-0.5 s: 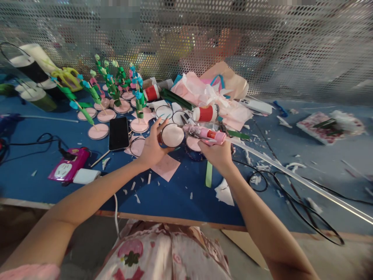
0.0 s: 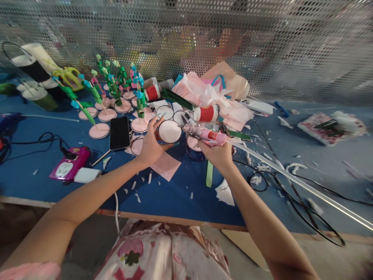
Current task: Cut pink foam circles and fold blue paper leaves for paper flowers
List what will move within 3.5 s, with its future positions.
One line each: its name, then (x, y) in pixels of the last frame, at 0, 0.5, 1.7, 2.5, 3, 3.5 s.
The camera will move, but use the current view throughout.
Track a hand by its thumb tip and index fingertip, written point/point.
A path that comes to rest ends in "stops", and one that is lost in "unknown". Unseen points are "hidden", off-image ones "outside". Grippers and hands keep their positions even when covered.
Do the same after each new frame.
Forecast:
pink hot glue gun: (210, 136) (201, 140) (202, 140) (203, 139) (200, 139) (198, 143)
right hand: (198, 140)/(204, 145) (194, 146)/(197, 149) (194, 145)/(197, 149) (196, 144)/(202, 148) (194, 144)/(200, 148) (193, 145)/(197, 148)

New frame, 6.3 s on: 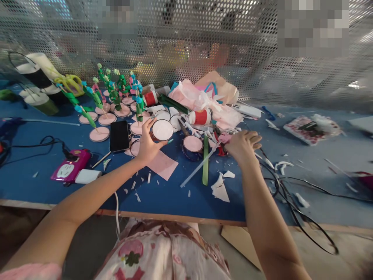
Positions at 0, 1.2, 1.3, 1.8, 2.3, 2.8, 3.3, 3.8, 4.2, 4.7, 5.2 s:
pink hot glue gun: (226, 140) (233, 144) stops
pink circle with black outline: (193, 143) (193, 144) (193, 145) (189, 131) (171, 129) (167, 133) stops
left hand: (171, 140)/(154, 119) (171, 141)/(156, 118) (171, 142)/(156, 119) (174, 145)/(158, 120) (174, 146)/(159, 122) stops
right hand: (226, 142)/(237, 131) (190, 141)/(200, 138) (191, 140)/(198, 140) (193, 123)/(200, 129) (175, 119)/(181, 123) (171, 122)/(177, 120) (170, 123)/(175, 119) (172, 125)/(175, 119) (172, 126)/(176, 119) (173, 122)/(183, 118) (165, 131)/(179, 133)

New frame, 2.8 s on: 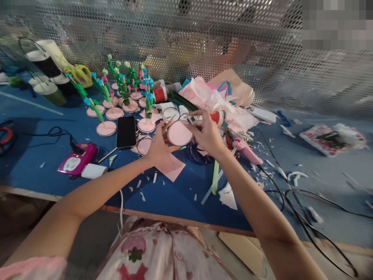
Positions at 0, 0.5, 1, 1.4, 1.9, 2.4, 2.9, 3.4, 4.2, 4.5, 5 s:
left hand: (183, 147)/(170, 120) (184, 147)/(169, 120) (183, 147)/(170, 120) (185, 147)/(171, 118) (184, 147)/(169, 117) (185, 148)/(169, 113) (177, 136)/(171, 120) (176, 137)/(171, 126) (178, 135)/(173, 133) stops
right hand: (183, 122)/(189, 119) (181, 122)/(186, 118) (183, 124)/(186, 118) (182, 125)/(187, 118) (184, 122)/(194, 117) (176, 131)/(189, 133) (178, 128)/(189, 130) (178, 128)/(188, 131) (178, 127)/(191, 132) stops

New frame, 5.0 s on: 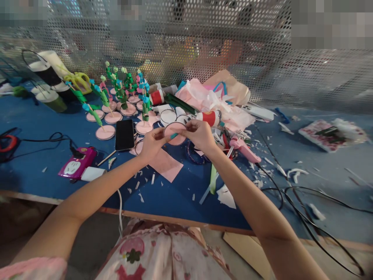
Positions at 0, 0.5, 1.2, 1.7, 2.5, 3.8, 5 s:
pink circle with black outline: (175, 133) (176, 132) (188, 108) (201, 100) (197, 107) (201, 99) (200, 102)
left hand: (175, 137)/(170, 134) (172, 132)/(168, 137) (189, 107)/(187, 99) (206, 103)/(197, 90) (201, 108)/(188, 108) (204, 98)/(194, 95) (199, 105)/(188, 96)
right hand: (174, 130)/(187, 133) (177, 130)/(186, 133) (191, 104)/(198, 109) (199, 113)/(208, 111) (195, 116)/(207, 118) (197, 105)/(207, 112) (204, 97)/(216, 111)

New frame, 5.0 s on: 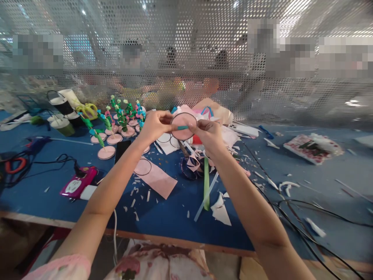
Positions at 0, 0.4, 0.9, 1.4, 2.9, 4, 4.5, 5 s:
pink circle with black outline: (184, 126) (184, 129) (182, 131) (181, 131) (184, 125) (169, 117) (167, 122) (164, 118)
blue-handled scissors: (188, 158) (188, 158) (188, 158) (188, 158) (188, 158) (187, 158) (187, 156) (196, 142)
left hand: (184, 129)/(176, 122) (180, 133)/(176, 121) (179, 133)/(174, 127) (179, 134)/(173, 132) (184, 125)/(177, 123) (171, 115)/(164, 111) (171, 127)/(165, 117) (168, 121)/(163, 112)
right hand: (185, 123)/(198, 133) (184, 123)/(199, 133) (181, 126)/(192, 132) (179, 129)/(188, 131) (189, 122)/(193, 126) (193, 168)/(193, 160) (187, 165)/(188, 154) (190, 137)/(197, 140)

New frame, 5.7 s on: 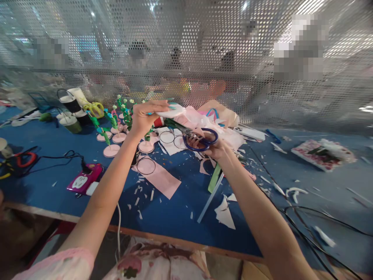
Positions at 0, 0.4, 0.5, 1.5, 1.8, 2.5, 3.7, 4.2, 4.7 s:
pink circle with black outline: (171, 107) (172, 111) (170, 112) (174, 119) (169, 124) (161, 141) (163, 146) stops
blue-handled scissors: (197, 138) (211, 122) (210, 121) (198, 126) (193, 133) (185, 143) (188, 147) stops
left hand: (167, 111)/(167, 113) (171, 113)/(169, 114) (171, 114)/(168, 111) (176, 124)/(168, 121) (170, 127)/(163, 123) (161, 143)/(158, 139) (164, 147)/(161, 144) (163, 147)/(161, 143) (163, 146)/(157, 141)
right hand: (194, 132)/(189, 139) (209, 115)/(206, 130) (206, 120)/(207, 129) (195, 130)/(203, 133) (188, 134)/(199, 135) (179, 149)/(190, 147) (182, 152)/(193, 147) stops

